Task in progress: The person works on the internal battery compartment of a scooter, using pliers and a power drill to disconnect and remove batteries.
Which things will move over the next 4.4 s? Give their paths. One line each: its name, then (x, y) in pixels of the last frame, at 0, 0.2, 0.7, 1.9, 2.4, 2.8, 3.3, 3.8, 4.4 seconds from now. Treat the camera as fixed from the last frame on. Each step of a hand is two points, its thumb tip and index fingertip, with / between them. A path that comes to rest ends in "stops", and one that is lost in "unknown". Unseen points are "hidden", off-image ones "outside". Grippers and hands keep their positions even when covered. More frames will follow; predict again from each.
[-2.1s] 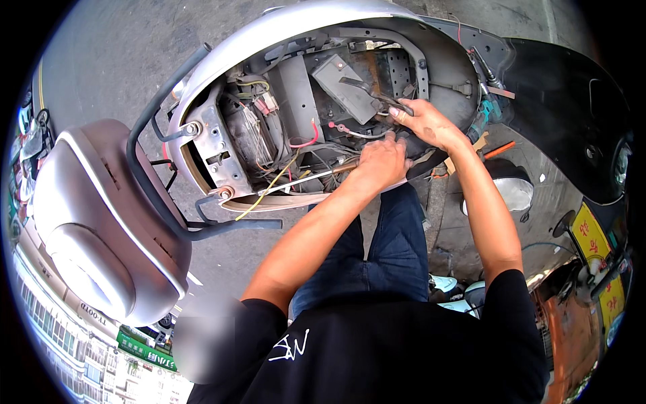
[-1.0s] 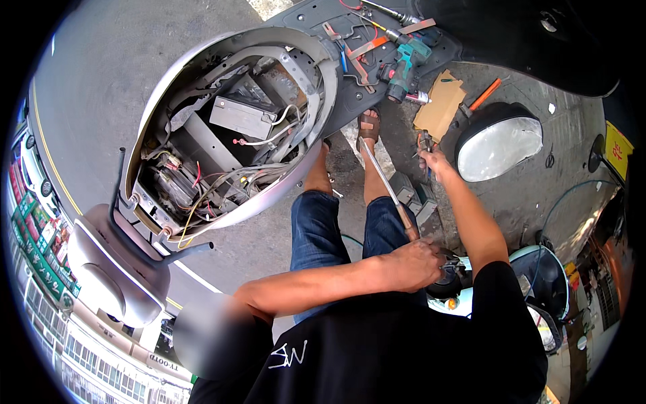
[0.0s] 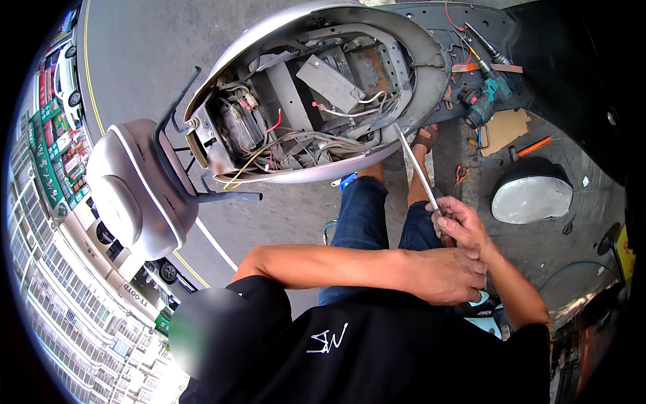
long wooden-handled screwdriver: (427, 188) (416, 180) (342, 141) (339, 132) (348, 131) (461, 132) (463, 207) (448, 191) (448, 191)
teal cordless drill: (492, 93) (492, 93) (492, 93) (492, 93) (492, 93) (492, 93) (492, 93) (491, 92) (528, 156)
left hand: (462, 300)/(471, 292) (407, 109)/(399, 104) (371, 101)/(371, 108) (375, 107)/(372, 112) (364, 95)/(367, 97) (362, 98)/(358, 81) (368, 91)/(370, 87) (349, 87)/(352, 82) (353, 90)/(357, 84)
right hand: (439, 221)/(429, 208) (418, 161)/(404, 156) (360, 144)/(358, 143) (349, 159)/(357, 149) (357, 166)/(362, 149) (438, 175)/(443, 169) (465, 207)/(470, 211) (486, 88)/(488, 96) (527, 158)/(520, 140)

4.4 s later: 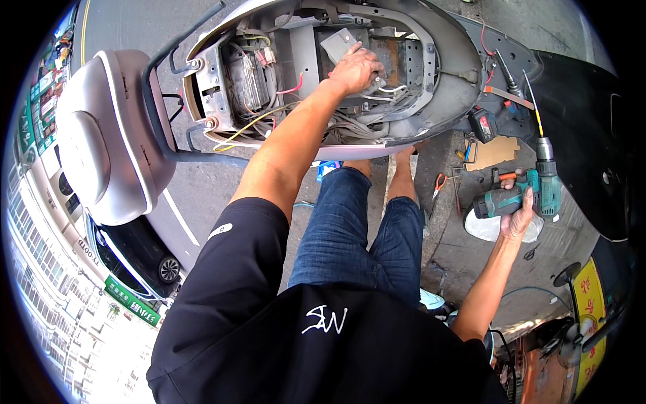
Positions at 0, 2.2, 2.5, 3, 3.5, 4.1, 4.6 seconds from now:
teal cordless drill: (538, 190) (429, 119) (425, 118) (437, 110) (498, 163) (535, 144) (495, 110)
left hand: (373, 74)/(379, 70) (382, 87)/(388, 77) (380, 87)/(387, 79) (380, 84)/(385, 73) (411, 104)/(414, 96) (387, 83)/(388, 79) (401, 63)/(401, 55)
right hand: (528, 189)/(524, 171) (417, 136)/(426, 118) (415, 136)/(424, 118) (425, 132)/(432, 121) (486, 179)/(481, 160) (528, 151)/(512, 136) (496, 108)/(483, 102)

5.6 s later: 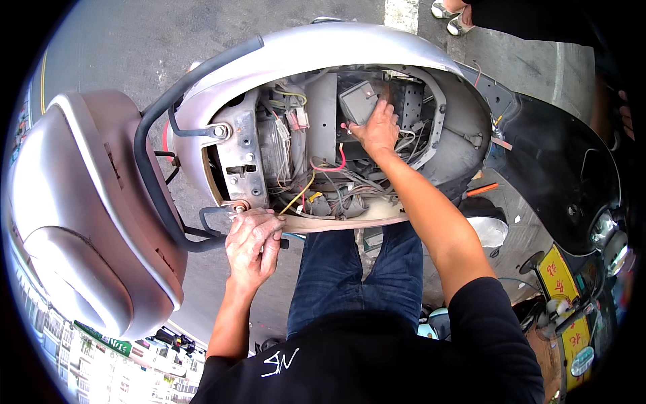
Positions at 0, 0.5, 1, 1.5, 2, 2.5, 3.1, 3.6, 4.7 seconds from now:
grey and teal battery: (362, 102) (374, 97) (385, 117) (467, 244) (391, 271) (351, 271) (366, 251) (396, 399) hidden
left hand: (279, 226)/(279, 217) (295, 225)/(298, 212) (297, 223)/(300, 211) (291, 216)/(294, 209) (279, 195)/(274, 181) (239, 129)/(224, 103) (251, 155)/(244, 141) (257, 170)/(254, 150) (363, 191)/(359, 170)
right hand: (352, 127)/(382, 101) (367, 122)/(390, 98) (411, 149)/(424, 97) (460, 290)/(510, 249) (394, 287)/(412, 285) (364, 279)/(363, 287) (384, 263)/(386, 273) unknown

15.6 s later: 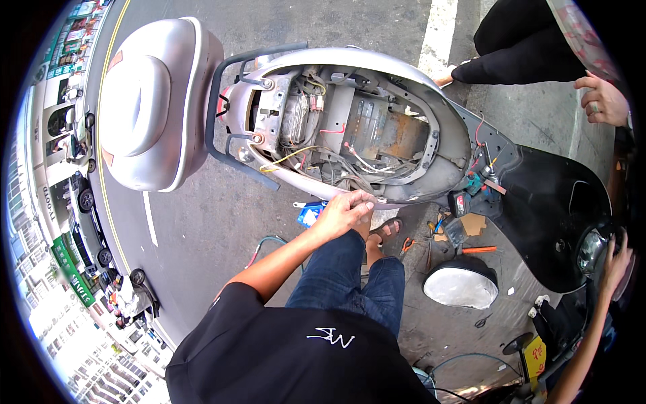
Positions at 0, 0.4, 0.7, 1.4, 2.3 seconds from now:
left hand: (369, 206)/(372, 202) (288, 236)/(289, 235) (258, 244)/(261, 243) (269, 142)/(272, 143) (252, 148)/(262, 151)

